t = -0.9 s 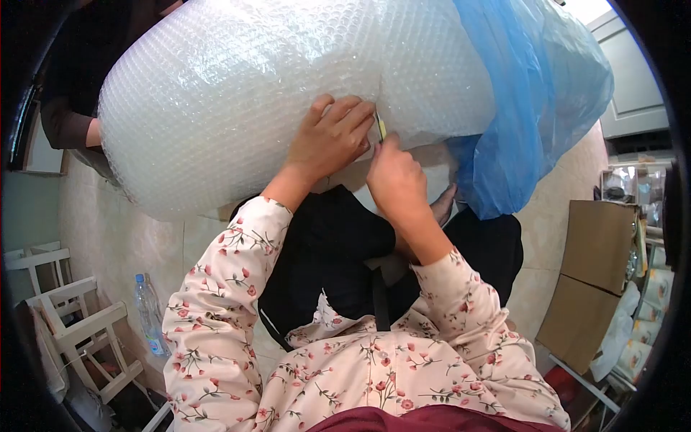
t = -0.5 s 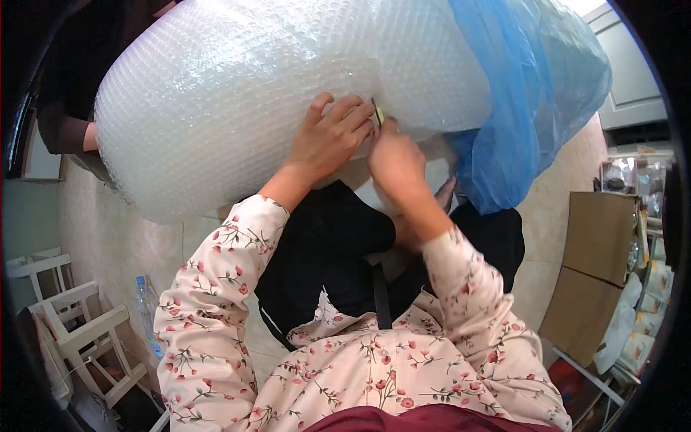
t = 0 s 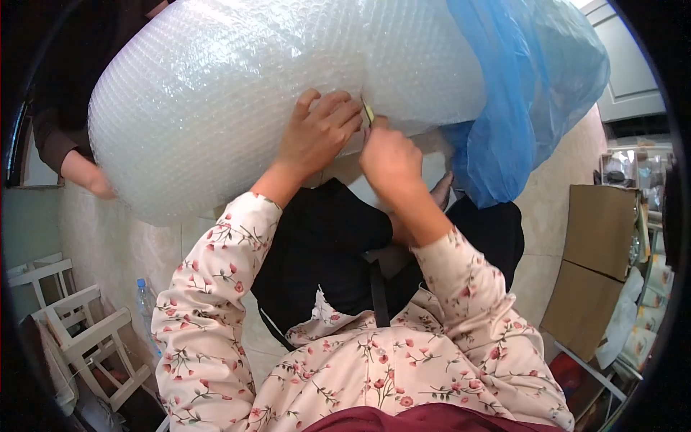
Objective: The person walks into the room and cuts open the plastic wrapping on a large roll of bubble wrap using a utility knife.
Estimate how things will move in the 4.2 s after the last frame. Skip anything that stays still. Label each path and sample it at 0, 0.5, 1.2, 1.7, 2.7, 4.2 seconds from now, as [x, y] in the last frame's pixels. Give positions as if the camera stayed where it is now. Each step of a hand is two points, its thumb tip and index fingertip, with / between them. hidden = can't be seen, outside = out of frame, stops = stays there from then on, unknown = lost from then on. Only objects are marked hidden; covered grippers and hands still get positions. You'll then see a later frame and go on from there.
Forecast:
yellow utility knife: [368, 112] [365, 105] [369, 119] [370, 123] [373, 157] [391, 160]
left hand: [350, 124]/[354, 117] [351, 127]/[353, 121] [350, 127]/[350, 121] [351, 127]/[353, 119] [363, 129]/[357, 124] [365, 130]/[366, 120]
right hand: [372, 133]/[377, 128] [370, 130]/[375, 126] [372, 140]/[378, 136] [371, 142]/[381, 138] [368, 170]/[379, 169] [400, 177]/[409, 171]

